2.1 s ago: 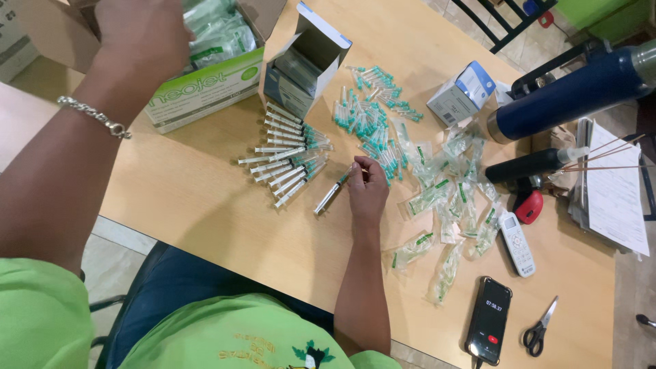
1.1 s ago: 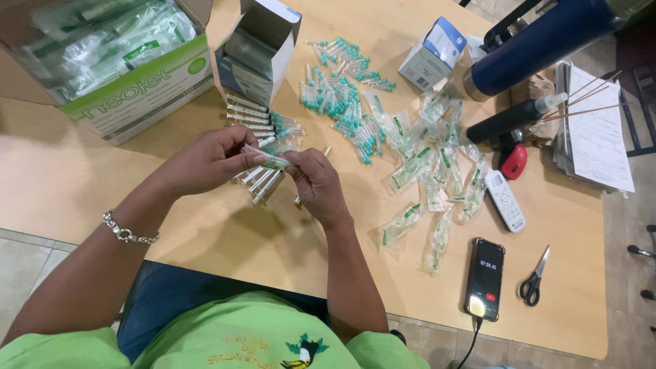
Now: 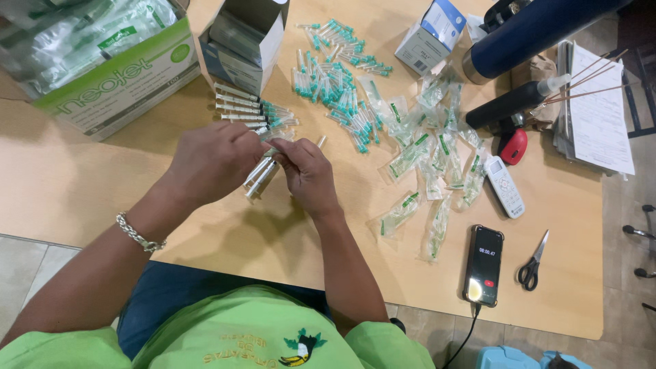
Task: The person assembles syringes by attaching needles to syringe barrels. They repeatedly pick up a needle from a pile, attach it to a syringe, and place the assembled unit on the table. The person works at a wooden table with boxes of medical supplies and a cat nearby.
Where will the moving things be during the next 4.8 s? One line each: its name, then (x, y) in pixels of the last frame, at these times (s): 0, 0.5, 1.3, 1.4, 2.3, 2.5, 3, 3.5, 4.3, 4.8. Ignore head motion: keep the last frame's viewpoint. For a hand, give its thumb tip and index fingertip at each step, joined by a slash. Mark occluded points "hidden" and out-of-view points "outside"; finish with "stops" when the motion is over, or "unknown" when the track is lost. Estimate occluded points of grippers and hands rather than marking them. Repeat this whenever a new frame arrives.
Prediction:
clear plastic syringe: (267, 149) (274, 149) (250, 114) (233, 98) (291, 150) (299, 153) stops
clear and green syringe wrapper: (271, 149) (278, 151) (260, 117) (266, 105) (313, 127) stops
capped needle with teal hub: hidden hidden hidden hidden hidden hidden hidden (345, 143) (331, 147) (329, 147)
left hand: (255, 145)/(247, 152) (281, 174)/(276, 177) (255, 104)/(250, 101) (209, 87)/(214, 81) (294, 125)/(302, 137) (299, 133)/(305, 145) (305, 140)/(306, 156) (310, 155)/(319, 153) (311, 158)/(313, 149) (311, 159)/(307, 161)
right hand: (273, 155)/(271, 141) (282, 157)/(279, 138) (309, 147)/(308, 144) (322, 144)/(323, 143) (302, 175)/(309, 170) (295, 181)/(303, 167) (357, 144)/(359, 135) (343, 143)/(344, 138) (328, 148)/(331, 145) (323, 145)/(329, 143)

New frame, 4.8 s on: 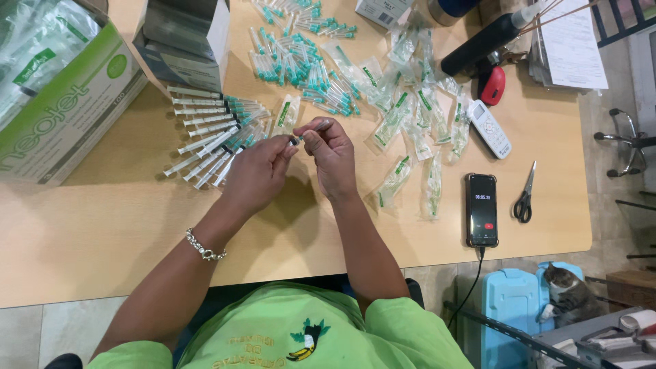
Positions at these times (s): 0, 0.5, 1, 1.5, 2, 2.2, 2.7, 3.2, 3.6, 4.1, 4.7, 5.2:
clear and green syringe wrapper: (286, 116) (285, 117) (426, 90) hidden hidden hidden hidden hidden hidden hidden hidden hidden
clear plastic syringe: hidden hidden hidden hidden hidden hidden hidden hidden (108, 65) (269, 119) (276, 132) (303, 120)
clear and green syringe wrapper: hidden hidden hidden hidden hidden hidden hidden hidden (98, 67) (269, 116) (280, 130) (304, 138)
left hand: (296, 148)/(292, 150) (225, 131)/(219, 114) (237, 130)/(224, 115) (239, 129)/(226, 117) (238, 131)/(227, 123) (236, 127)/(225, 121) (174, 101)/(167, 89) (37, 65)/(19, 56) (129, 50)/(102, 60) (253, 99)/(243, 105) (270, 131)/(252, 141) (296, 148)/(279, 156)
right hand: (305, 131)/(310, 127) (291, 150)/(296, 128) (419, 94)/(426, 86) (418, 98)/(416, 90) (426, 99)/(419, 91) (391, 103)/(379, 89) (307, 126)/(303, 120) (309, 128)/(303, 122) (290, 139)/(288, 123) (293, 137)/(284, 130) (293, 135)/(287, 123) (306, 125)/(301, 113)

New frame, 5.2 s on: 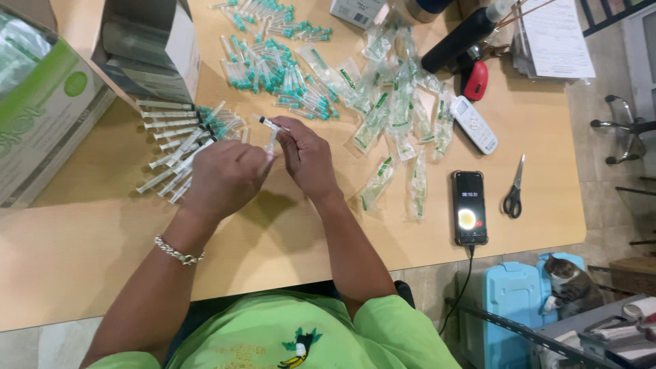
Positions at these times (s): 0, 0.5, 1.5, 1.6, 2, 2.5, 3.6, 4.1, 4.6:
clear plastic syringe: (275, 126) (251, 124) (195, 118) (198, 119) (209, 123) (215, 126) (236, 128) (254, 143) (271, 161)
clear and green syringe wrapper: (271, 147) (240, 141) (427, 80) (423, 79) (430, 90) (439, 94) (440, 109) stops
capped needle with teal hub: hidden hidden (302, 144) (302, 144) (302, 144) (302, 144) (290, 140) (283, 132) (295, 134)
left hand: (269, 155)/(252, 164) (245, 135)/(256, 140) (183, 104)/(196, 119) (186, 107)/(198, 121) (200, 111)/(208, 124) (206, 113)/(214, 127) (240, 121)/(249, 120) (266, 145)/(270, 134) (274, 151)/(286, 164)
right hand: (278, 131)/(272, 119) (268, 142)/(268, 140) (437, 92)/(443, 90) (433, 99)/(439, 100) (425, 101)/(426, 97) (432, 114)/(436, 111) (291, 138)/(290, 131) (296, 126)/(300, 120) (292, 139)/(298, 124)

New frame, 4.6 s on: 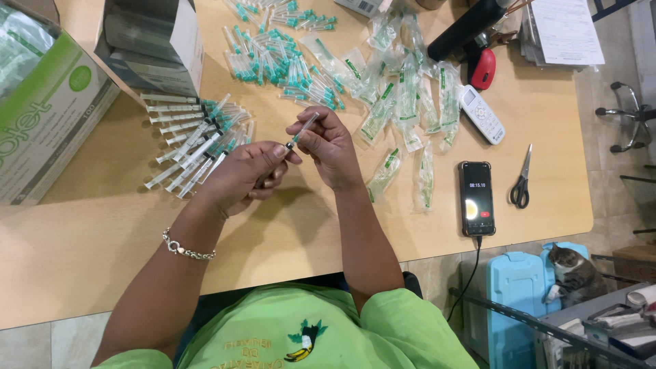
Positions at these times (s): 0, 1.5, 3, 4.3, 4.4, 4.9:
clear plastic syringe: (280, 156) hidden (256, 181) stops
capped needle with teal hub: (304, 128) (261, 128) (258, 141) (258, 141) (258, 141) hidden
clear plastic syringe: hidden hidden hidden (266, 98) (241, 121) (260, 126)
clear and green syringe wrapper: hidden hidden hidden (264, 96) (239, 119) (261, 125)
left hand: (283, 146)/(294, 158) (269, 165)/(255, 157) outside (219, 115)/(210, 96) (248, 127)/(241, 109) (251, 129)/(257, 122)
right hand: (301, 133)/(306, 118) (303, 119)/(302, 107) (300, 124)/(295, 121) (290, 130)/(282, 126) (270, 142)/(267, 138) (309, 118)/(300, 121)

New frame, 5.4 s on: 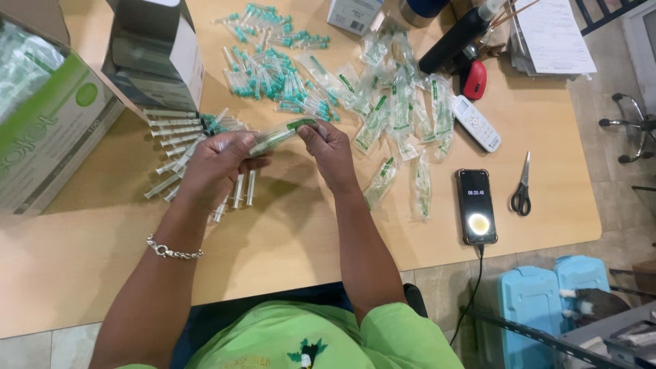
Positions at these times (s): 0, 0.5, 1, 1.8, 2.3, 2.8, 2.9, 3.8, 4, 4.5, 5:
clear and green syringe wrapper: (279, 135) (277, 137) (278, 137) (280, 141) (275, 142) (283, 137) (280, 133) (278, 139) (278, 141) (276, 140) (271, 146)
left hand: (254, 139)/(261, 135) (260, 153)/(269, 138) (261, 154)/(271, 148) (260, 152)/(268, 147) (256, 152)/(265, 139) (252, 150)/(262, 141) (246, 147)/(260, 134) (257, 150)/(267, 144) (263, 156)/(266, 148) (259, 150)/(261, 154) (255, 152)/(250, 150)
right hand: (300, 127)/(298, 132) (295, 130)/(294, 130) (293, 129)/(292, 127) (289, 135)/(291, 121) (288, 138)/(291, 131) (326, 118)/(319, 105) (329, 115)/(319, 105) (284, 141)/(288, 119) (284, 137)/(287, 120) (284, 136)/(288, 122) (279, 144)/(287, 145)

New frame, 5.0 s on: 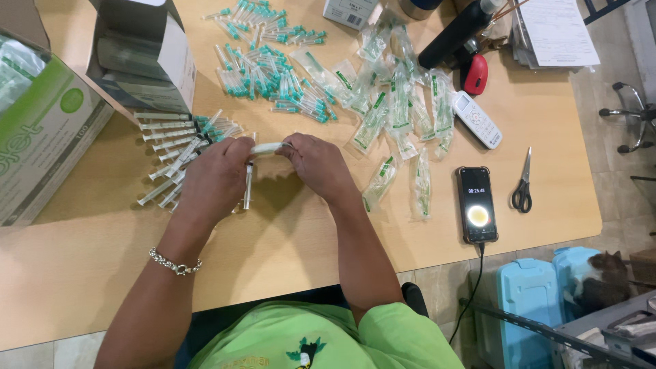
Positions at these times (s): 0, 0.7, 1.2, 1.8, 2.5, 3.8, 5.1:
clear plastic syringe: (264, 149) (246, 125) (284, 120) (321, 115) (323, 121) (301, 125) (273, 146)
clear and green syringe wrapper: (269, 149) (251, 150) (288, 137) (247, 106) (272, 103) (272, 75) (272, 75)
capped needle with teal hub: hidden (307, 138) (307, 138) (307, 138) hidden (277, 134) (244, 129)
left hand: (253, 155)/(247, 153) (239, 144)/(233, 125) (266, 152)/(271, 172) (233, 142)/(224, 126) (270, 138)/(242, 97) (273, 141)/(274, 123) (251, 128)/(254, 129)
right hand: (277, 147)/(285, 148) (245, 160)/(266, 178) (284, 138)/(280, 138) (317, 127)/(317, 131) (324, 129)/(325, 118) (285, 121)/(280, 113) (272, 143)/(266, 145)

